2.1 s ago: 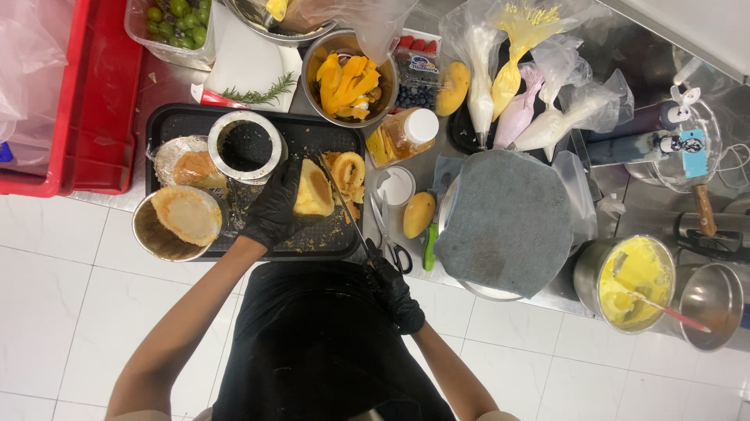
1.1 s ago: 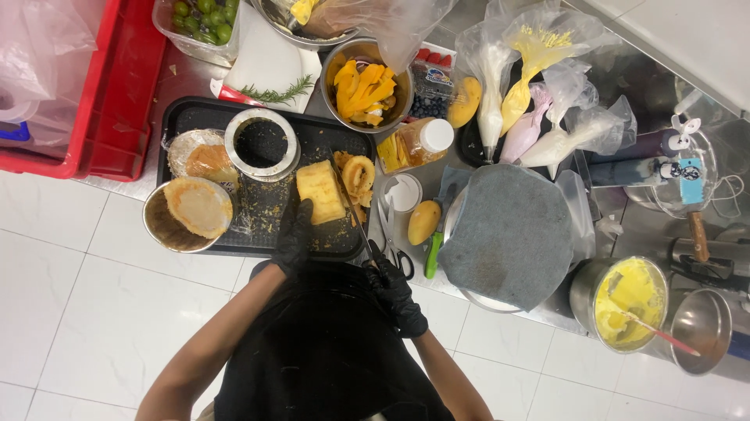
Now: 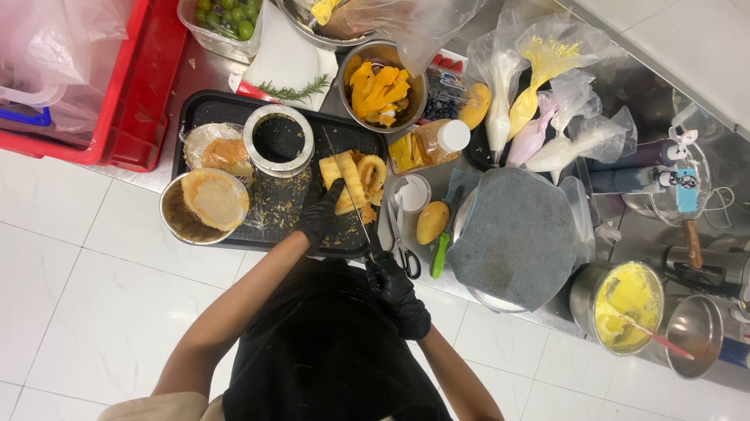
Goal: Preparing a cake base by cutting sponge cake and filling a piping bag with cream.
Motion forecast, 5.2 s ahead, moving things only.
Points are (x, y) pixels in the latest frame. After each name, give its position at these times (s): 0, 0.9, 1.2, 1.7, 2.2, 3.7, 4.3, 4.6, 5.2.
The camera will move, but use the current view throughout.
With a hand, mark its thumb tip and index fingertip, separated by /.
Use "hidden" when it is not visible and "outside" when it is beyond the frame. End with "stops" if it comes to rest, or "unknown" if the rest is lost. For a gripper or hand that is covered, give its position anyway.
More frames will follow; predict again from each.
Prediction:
long serrated knife with wooden handle: (360, 216) (363, 228) (366, 235) (364, 230) (364, 230) (390, 294) (394, 271) (398, 274) (401, 264)
round sponge cake layer: (333, 182) (332, 181) (333, 182) (332, 182) (333, 183) (329, 189) (313, 201) (312, 218) (305, 216)
left hand: (342, 183)/(334, 163) (340, 181)/(336, 164) (338, 178)/(328, 162) (337, 175)/(328, 162) (336, 172)/(332, 164) (326, 182)/(322, 169) (304, 202)/(304, 191) (309, 218)/(292, 189) (358, 165)/(367, 154)
right hand: (373, 271)/(371, 257) (375, 282)/(373, 264) (375, 286)/(373, 272) (374, 280)/(372, 263) (370, 280)/(367, 263) (407, 349)/(412, 328) (418, 327)/(422, 316) (420, 328)/(423, 315) (430, 313)/(419, 302)

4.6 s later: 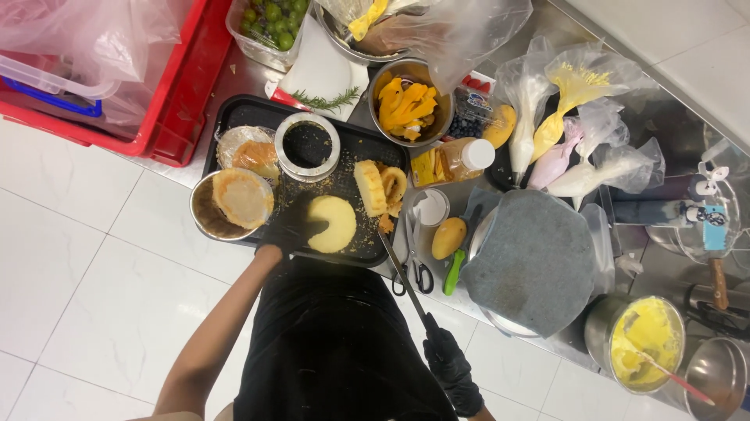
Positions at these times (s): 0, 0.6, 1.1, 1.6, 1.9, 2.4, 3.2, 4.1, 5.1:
long serrated knife with wooden handle: (408, 285) (411, 275) (398, 245) (376, 206) (352, 190) (352, 185) (361, 176) stops
round sponge cake layer: (370, 187) (373, 193) (317, 221) (316, 217) (313, 218) (364, 221) stops
thin round brown cake crust: (243, 198) (243, 198) (243, 198) (243, 198) (243, 198) (241, 190) (246, 175) stops
left hand: (325, 223)/(311, 195) (376, 175)/(385, 165) (318, 219)/(307, 200) (314, 216)/(298, 183) (314, 226)/(314, 198) (250, 197)/(242, 184) (285, 153)/(321, 144) (321, 164)/(325, 142) (458, 227)/(476, 237)
right hand: (427, 343)/(430, 329) (438, 328)/(426, 316) (397, 290)/(405, 271) (374, 259)/(381, 236) (348, 250)/(365, 221) (361, 244)/(371, 223) (328, 235)/(337, 208) (354, 198)/(354, 172) outside

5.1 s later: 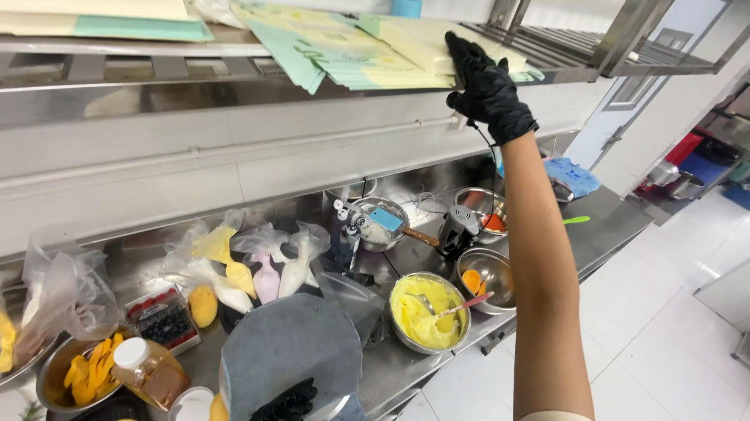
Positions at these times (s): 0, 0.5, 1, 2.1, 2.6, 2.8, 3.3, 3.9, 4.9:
square cream and green cake board: (439, 44) (465, 61) (345, 330) (299, 354) (306, 373) stops
right hand: (450, 96)/(455, 31) (481, 120)/(491, 74) (360, 411)/(352, 395) (338, 302)/(330, 295) (305, 420)/outside outside outside outside outside

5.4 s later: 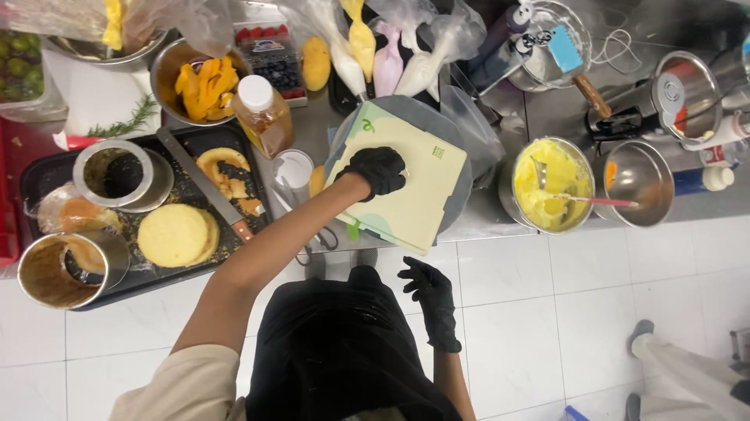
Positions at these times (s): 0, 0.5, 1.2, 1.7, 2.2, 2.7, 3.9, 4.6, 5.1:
round sponge cake layer: (173, 235) (173, 235) (173, 235) (173, 235) (173, 235) (173, 235) (173, 235) (173, 235) (196, 228)
square cream and green cake board: (396, 178) (398, 177) (409, 180) (423, 179) stops
spatula with red handle: (588, 200) (588, 200) (566, 212) (555, 202) (468, 193) (460, 208) (471, 193) (443, 213) (568, 226)
cake turntable covered with grey cloth: (398, 170) (398, 170) (404, 176) (415, 176) (417, 175) (419, 173) (419, 177) stops
left hand: (399, 181)/(390, 177) (403, 179)/(397, 180) (406, 185)/(395, 185) (408, 206)/(383, 169) (399, 215)/(357, 177) (388, 210)/(358, 181) (380, 207)/(359, 182) (381, 206)/(361, 181) (206, 234)/(154, 255)
right hand: (413, 270)/(405, 260) (439, 255)/(427, 257) (576, 221)/(574, 222) (585, 241)/(581, 225) (498, 234)/(493, 206) (501, 248)/(490, 218) (522, 216)/(508, 201) (491, 248)/(483, 227) (567, 243)/(551, 254)

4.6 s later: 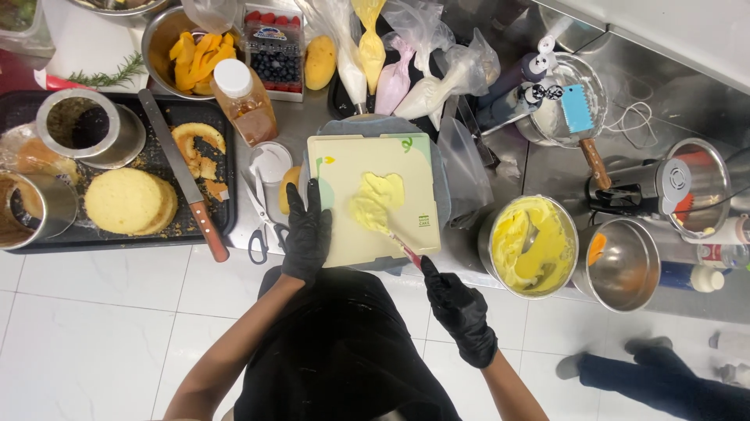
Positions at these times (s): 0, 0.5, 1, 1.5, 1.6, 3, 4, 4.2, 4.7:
round sponge cake layer: (124, 200) (131, 190) (129, 181) (375, 213) (382, 208) (377, 198) stops
spatula with red handle: (393, 236) (535, 280) (506, 276) stops
empty clear piping bag: (465, 167) (465, 167) (465, 167) (465, 167) (465, 167) (465, 167) (465, 167) (465, 167) (446, 162)
left hand: (327, 213)/(312, 182) (134, 199)/(67, 208) (119, 182)/(87, 178) (359, 209)/(348, 164) (368, 203)/(358, 164) (388, 223)/(384, 177) (388, 226)/(384, 178) (366, 234)/(369, 198) (297, 265)/(298, 236)
right hand: (435, 285)/(431, 262) (528, 298)/(511, 305) (512, 283)/(539, 276) (411, 219)/(417, 193) (406, 212)/(414, 188) (390, 205)/(394, 180) (428, 195)/(440, 169) (473, 186)/(488, 170) (462, 157)/(465, 150)

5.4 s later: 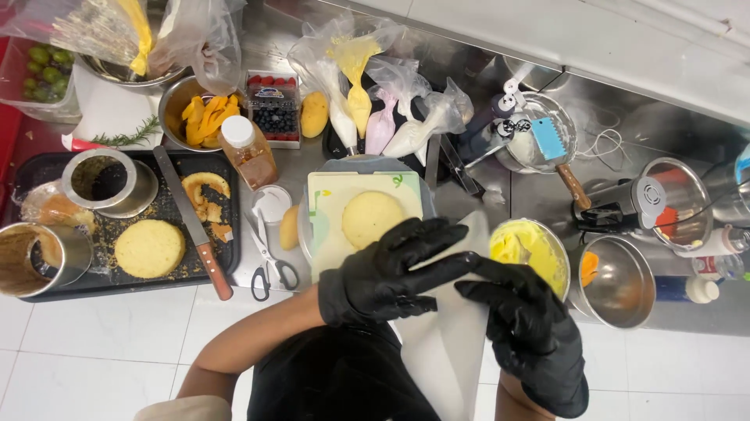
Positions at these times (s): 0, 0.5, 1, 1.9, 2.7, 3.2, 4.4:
empty clear piping bag: (445, 327) (365, 287) (280, 304) (338, 275) (404, 319) (406, 335) (469, 342)
left hand: (433, 301)/(466, 252) (310, 265)/(313, 241) (237, 270)/(239, 252) (293, 279)/(306, 253) (414, 255)/(433, 269) (436, 259)/(442, 261) (487, 350)/(496, 329)
right hand: (493, 310)/(478, 283) (384, 262)/(365, 238) (322, 269)/(331, 260) (386, 266)/(381, 243) (452, 321)/(449, 299) (449, 312)/(439, 288) (475, 354)/(469, 340)

